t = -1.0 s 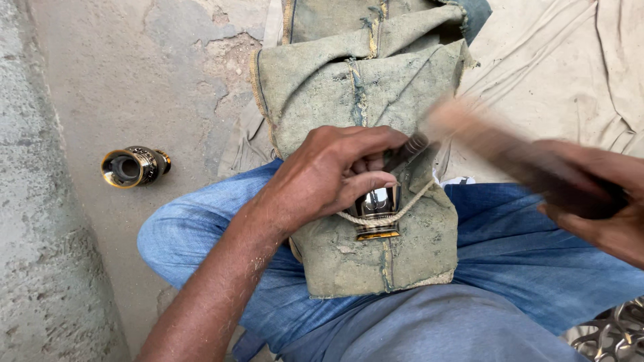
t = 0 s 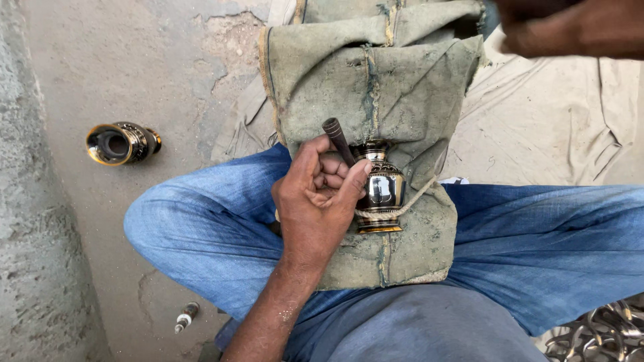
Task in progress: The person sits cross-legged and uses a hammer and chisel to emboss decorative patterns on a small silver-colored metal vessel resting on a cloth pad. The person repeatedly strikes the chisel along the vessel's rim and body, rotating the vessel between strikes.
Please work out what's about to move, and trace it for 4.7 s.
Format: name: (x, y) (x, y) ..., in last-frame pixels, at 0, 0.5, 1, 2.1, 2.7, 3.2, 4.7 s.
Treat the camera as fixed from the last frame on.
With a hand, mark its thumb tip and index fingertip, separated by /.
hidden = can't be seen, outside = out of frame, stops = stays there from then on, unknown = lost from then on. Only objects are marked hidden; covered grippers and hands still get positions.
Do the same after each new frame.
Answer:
dark metal chisel: (340, 143) (343, 145) (325, 208) hidden (388, 164) (392, 161) (378, 192)
wooden hammering stick: (528, 8) (632, 51) (474, 185) (481, 293) (448, 269) (567, 125) outside
left hand: (365, 165)/(345, 141) (368, 167)/(350, 148) (347, 220)/(332, 191) (372, 241)/(367, 201) (407, 179)/(395, 159) (413, 172)/(392, 157) (408, 193)/(383, 179)
right hand: (504, 88)/(456, 28) (521, 100)/(466, 35) (483, 256)/(489, 224) (419, 205)/(409, 167) (451, 304)/(459, 283) (535, 186)/(546, 131) (555, 159)/(576, 129)

